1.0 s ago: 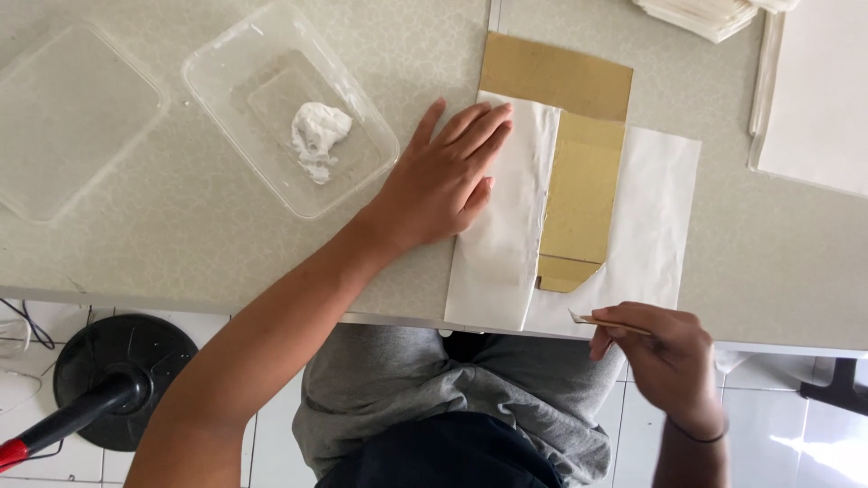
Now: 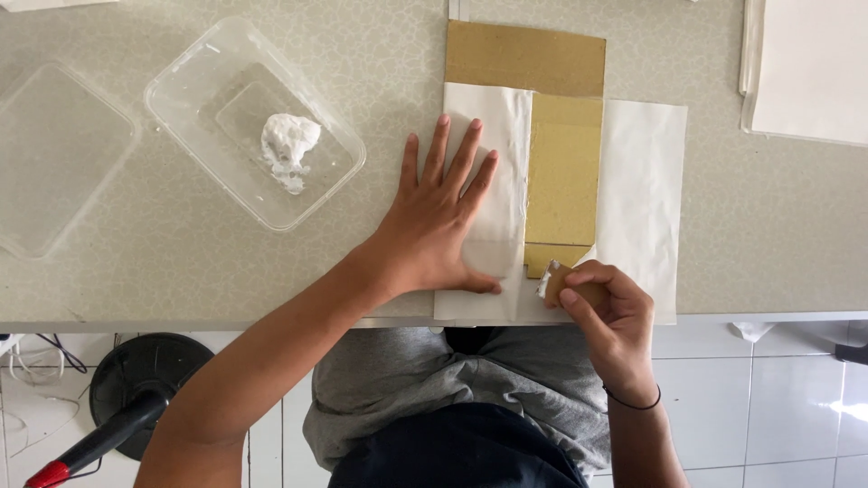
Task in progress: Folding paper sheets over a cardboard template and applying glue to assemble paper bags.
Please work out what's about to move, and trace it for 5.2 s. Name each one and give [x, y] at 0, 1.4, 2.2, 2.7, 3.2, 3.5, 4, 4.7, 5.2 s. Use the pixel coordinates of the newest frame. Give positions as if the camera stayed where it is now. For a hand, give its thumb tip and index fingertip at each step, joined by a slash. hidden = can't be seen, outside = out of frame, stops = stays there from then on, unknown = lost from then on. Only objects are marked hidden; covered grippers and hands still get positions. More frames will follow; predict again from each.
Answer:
small cardboard glue spreader: [570, 287] [565, 302] [549, 310] [581, 306] [589, 317] [580, 301] [583, 313] [547, 322] [569, 340]
right hand: [565, 292]/[568, 286] [547, 304]/[553, 282] [522, 304]/[528, 301] [560, 299]/[571, 291] [582, 310]/[587, 303] [575, 295]/[577, 286] [570, 306]/[576, 301] [518, 312]/[529, 315] [539, 329]/[549, 332]

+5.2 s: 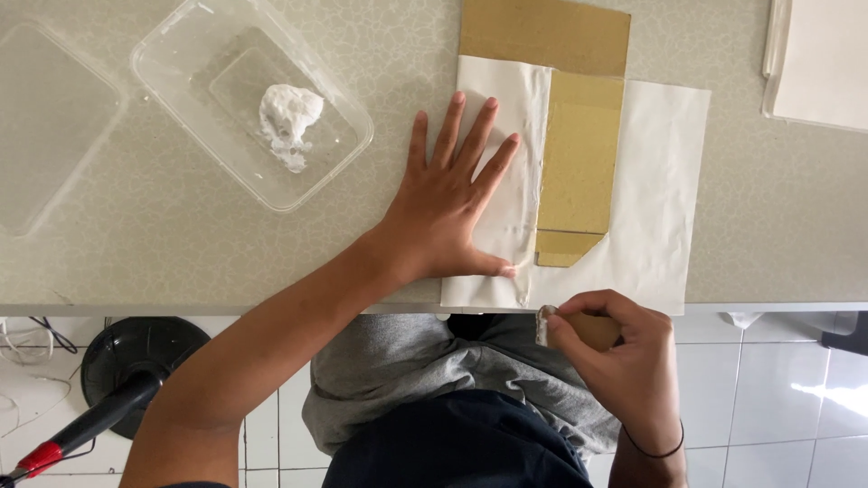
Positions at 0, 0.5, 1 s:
small cardboard glue spreader: [580, 329] [575, 326] [579, 306]
left hand: [513, 279]/[519, 133] [514, 280]/[517, 135] [504, 253]/[516, 134]
right hand: [550, 317]/[560, 321] [540, 316]/[552, 318] [558, 350]/[570, 286]

